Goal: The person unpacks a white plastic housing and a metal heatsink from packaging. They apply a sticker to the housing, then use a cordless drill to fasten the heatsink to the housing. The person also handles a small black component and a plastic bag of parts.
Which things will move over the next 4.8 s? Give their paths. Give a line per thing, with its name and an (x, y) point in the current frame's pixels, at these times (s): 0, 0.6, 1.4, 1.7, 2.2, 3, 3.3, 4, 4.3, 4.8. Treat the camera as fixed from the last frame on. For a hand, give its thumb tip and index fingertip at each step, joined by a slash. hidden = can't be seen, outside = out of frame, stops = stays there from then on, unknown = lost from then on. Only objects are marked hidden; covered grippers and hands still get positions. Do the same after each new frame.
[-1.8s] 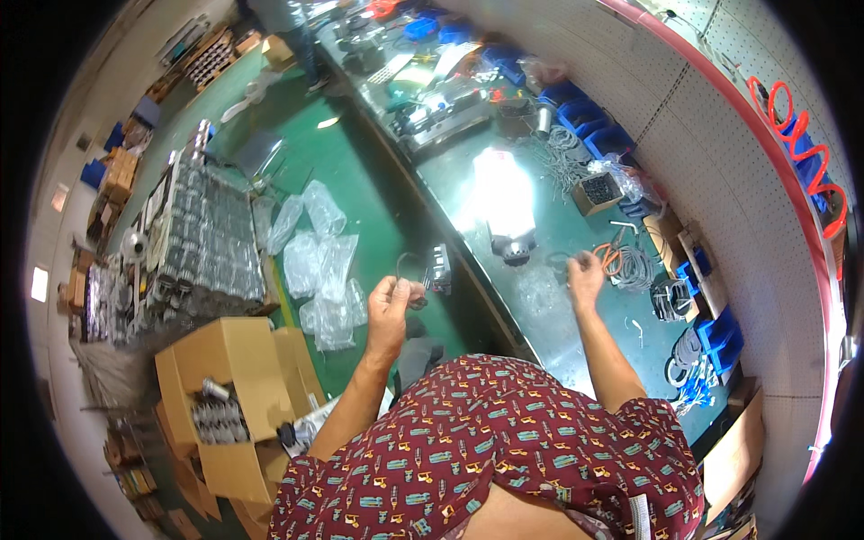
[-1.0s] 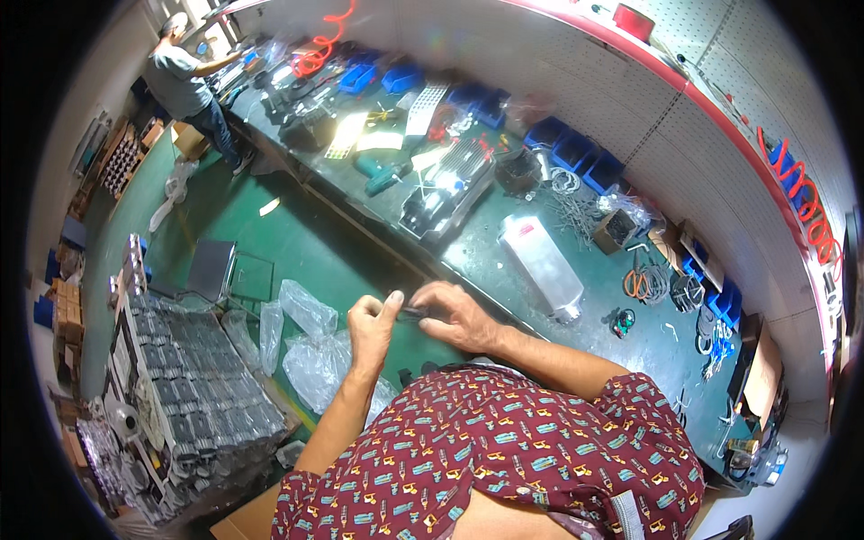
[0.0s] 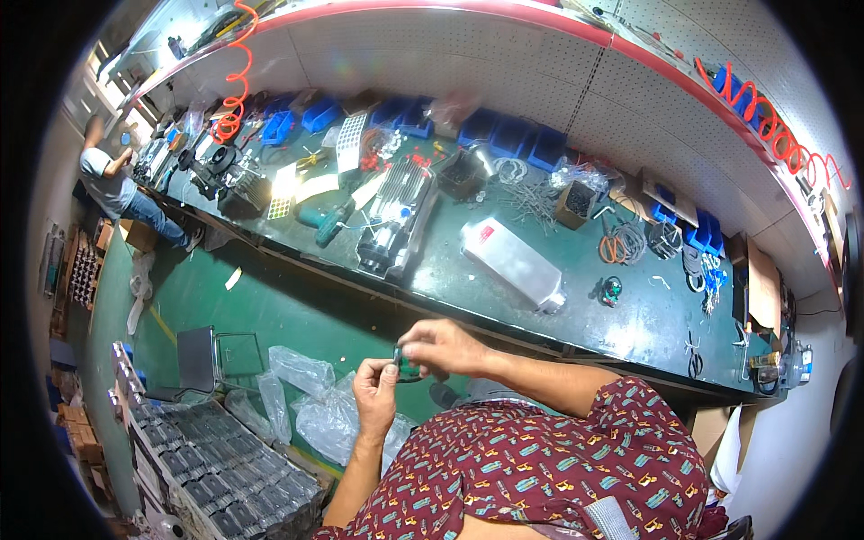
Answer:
black module with green circuit board and wires: (405, 364) (399, 364) (389, 351) (395, 341) (397, 300) (376, 244) (350, 235) (329, 251) (339, 241) (359, 225)
left hand: (393, 365)/(393, 366) (398, 354)/(394, 357) (384, 345)/(383, 345) (391, 345)/(388, 342) (388, 299)/(385, 294) (380, 256)/(378, 221) (334, 233)/(356, 226) (327, 270)/(335, 240) (336, 260)/(343, 227) (353, 239)/(362, 207)
right hand: (408, 346)/(402, 348) (400, 345)/(392, 339) (385, 326)/(378, 321) (397, 325)/(391, 322) (401, 284)/(395, 285) (409, 233)/(403, 238) (382, 227)/(378, 232) (352, 234)/(356, 226) (355, 224)/(357, 226) (374, 218)/(376, 229)

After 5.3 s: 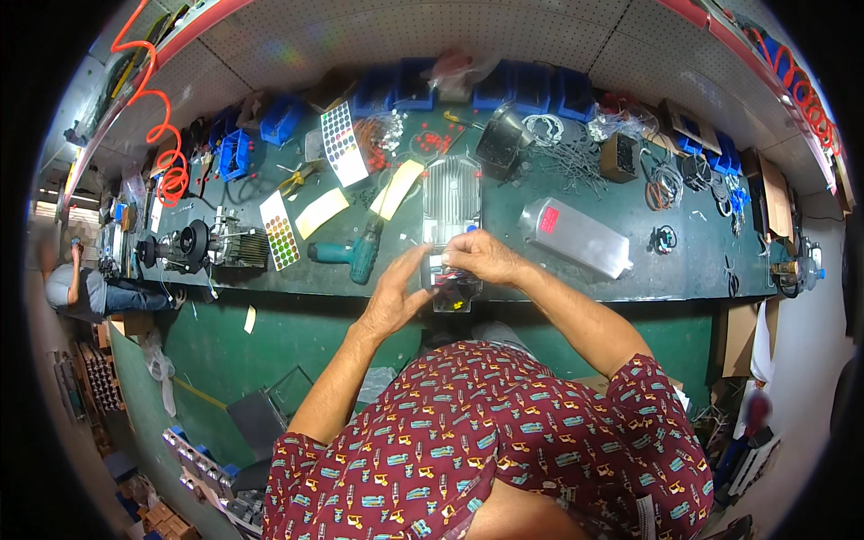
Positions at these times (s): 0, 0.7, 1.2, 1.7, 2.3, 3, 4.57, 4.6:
black module with green circuit board and wires: (435, 274) (468, 305) (503, 277) (494, 279) stops
left hand: (432, 293)/(430, 247) (471, 326)/(470, 276) (446, 311)/(444, 287) (425, 321)/(418, 301) (397, 280)/(390, 271) (393, 174)/(371, 166) (445, 183)/(449, 162) (447, 182)/(450, 162)
right hand: (444, 260)/(451, 270) (474, 305)/(481, 295) (523, 286)/(513, 278) (562, 195)/(572, 190) (606, 145)/(604, 142) (638, 174)/(641, 170) (570, 155)/(565, 155) (567, 156)/(561, 157)

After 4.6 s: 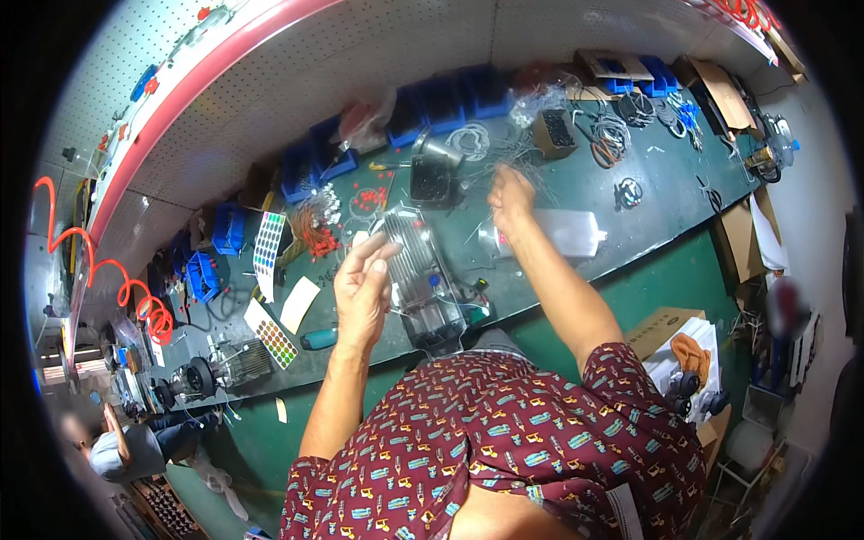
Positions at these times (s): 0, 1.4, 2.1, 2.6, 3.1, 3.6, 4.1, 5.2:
thin gray wire tie: (501, 170) (434, 189) (425, 271) (445, 211) (418, 185) (386, 197) (379, 216) hidden
left hand: (383, 262)/(381, 236) (406, 269)/(405, 273) (385, 273)/(383, 276) (407, 266)/(403, 263) (415, 269)/(402, 249) (414, 275)/(405, 254) (414, 275)/(405, 256) (419, 279)/(417, 276)
right hand: (498, 165)/(493, 169) (437, 182)/(430, 192) (440, 267)/(436, 263) (444, 231)/(445, 226) (419, 196)/(420, 194) (392, 199)/(396, 197) (388, 215)/(386, 211) (408, 243)/(404, 241)

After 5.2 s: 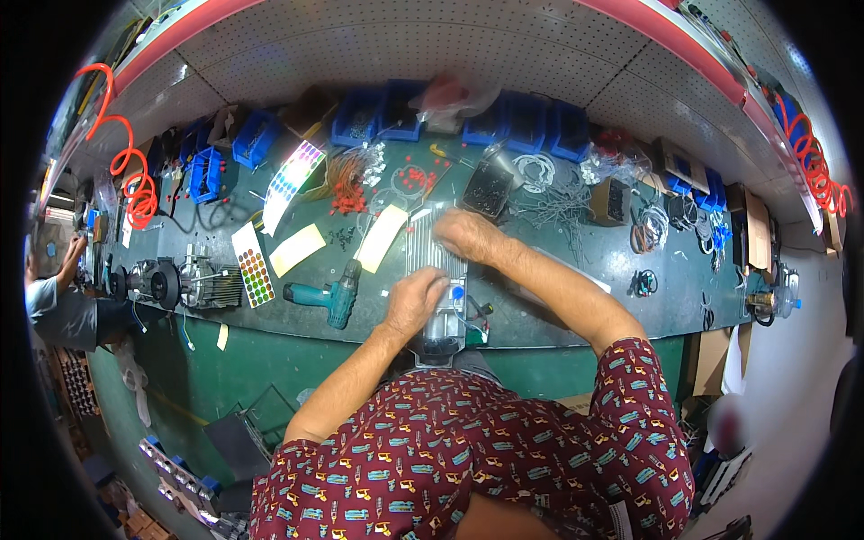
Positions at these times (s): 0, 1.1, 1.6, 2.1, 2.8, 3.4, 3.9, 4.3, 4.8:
thin gray wire tie: hidden (442, 274) (447, 284) (450, 293) (454, 295) hidden hidden hidden hidden
left hand: (443, 283)/(441, 278) (432, 295)/(435, 281) (442, 312)/(442, 302) (444, 317)/(442, 313) (444, 320)/(445, 311) (401, 321)/(406, 313) (391, 337)/(394, 329) (375, 338)/(375, 325) (365, 340)/(365, 336)
right hand: (445, 241)/(442, 238) (451, 279)/(445, 264) (447, 284)/(459, 273) (452, 285)/(464, 281) (455, 283)/(467, 284) (501, 337)/(496, 353) (462, 331)/(465, 331) (517, 336)/(518, 339) (630, 290)/(638, 288)

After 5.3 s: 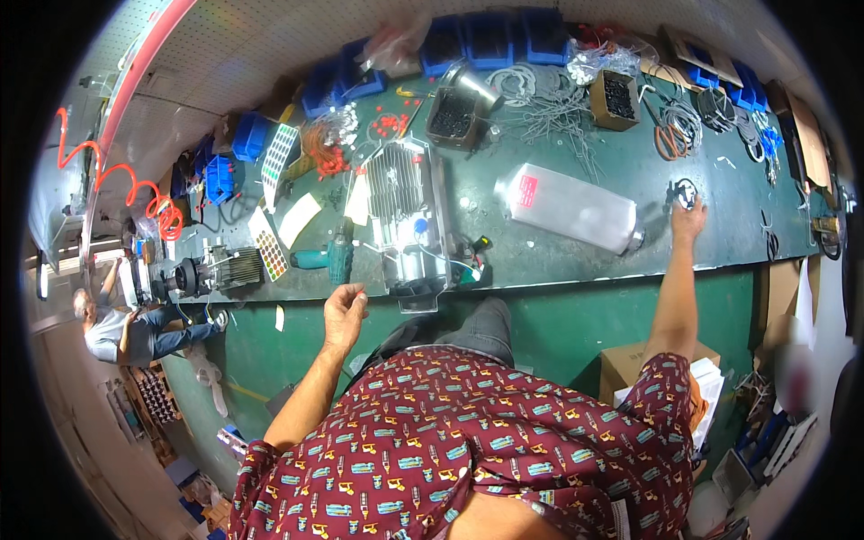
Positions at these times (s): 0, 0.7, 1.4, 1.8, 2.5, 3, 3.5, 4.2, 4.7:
black module with green circuit board and wires: (467, 271) (501, 272) (467, 286) (451, 281) (441, 285) (437, 285) (424, 292) (406, 291) (420, 265)
left hand: (363, 296)/(363, 290) (355, 254)/(350, 236) (414, 262)/(417, 241) (433, 282)/(440, 267) (431, 281)/(435, 266) (425, 277)/(424, 266) (429, 285)/(427, 271) (410, 271)/(410, 263) (394, 239)/(398, 236)
right hand: (675, 199)/(691, 193) (494, 283)/(519, 259) (493, 256)/(484, 250) (494, 240)/(471, 250) (478, 246)/(458, 257) (473, 247)/(458, 256) (456, 265)/(458, 261) (427, 306)/(413, 259) (433, 286)/(440, 236)

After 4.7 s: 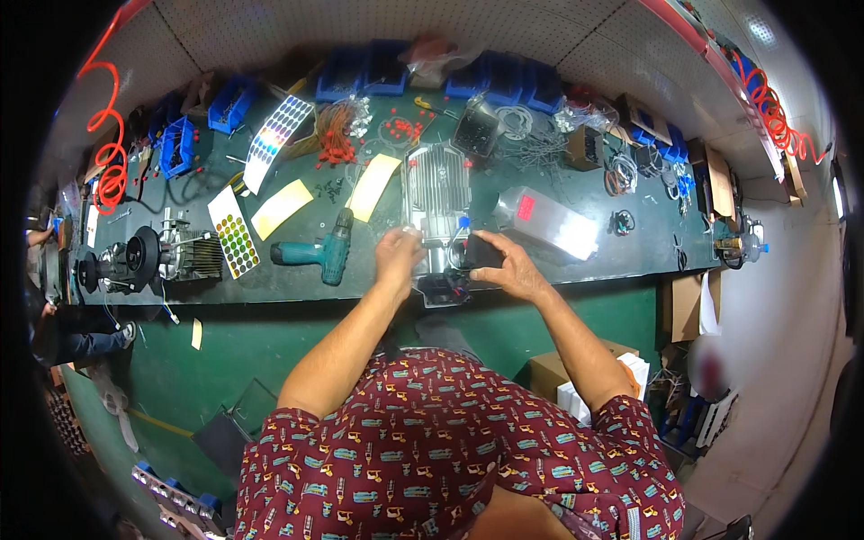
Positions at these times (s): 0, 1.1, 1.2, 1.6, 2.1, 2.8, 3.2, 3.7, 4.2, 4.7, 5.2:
black module with green circuit board and wires: (482, 252) (481, 256) (480, 256) (479, 257) (479, 262) (458, 277) (438, 268) (430, 251) (437, 256) stops
left hand: (415, 234)/(417, 233) (456, 265)/(456, 259) (456, 265)/(456, 259) (456, 267)/(457, 260) (458, 270)/(461, 264) (450, 286)/(443, 276) (429, 264)/(428, 253) (416, 250)/(416, 249) (426, 256)/(414, 264) stops
right hand: (475, 276)/(479, 233) (477, 282)/(474, 238) (476, 282)/(474, 239) (477, 284)/(472, 240) (478, 287)/(471, 243) (464, 297)/(454, 256) (467, 259)/(470, 222) (463, 252)/(462, 253) (455, 261)/(459, 263) (456, 266)/(456, 263) (454, 268)/(458, 258)

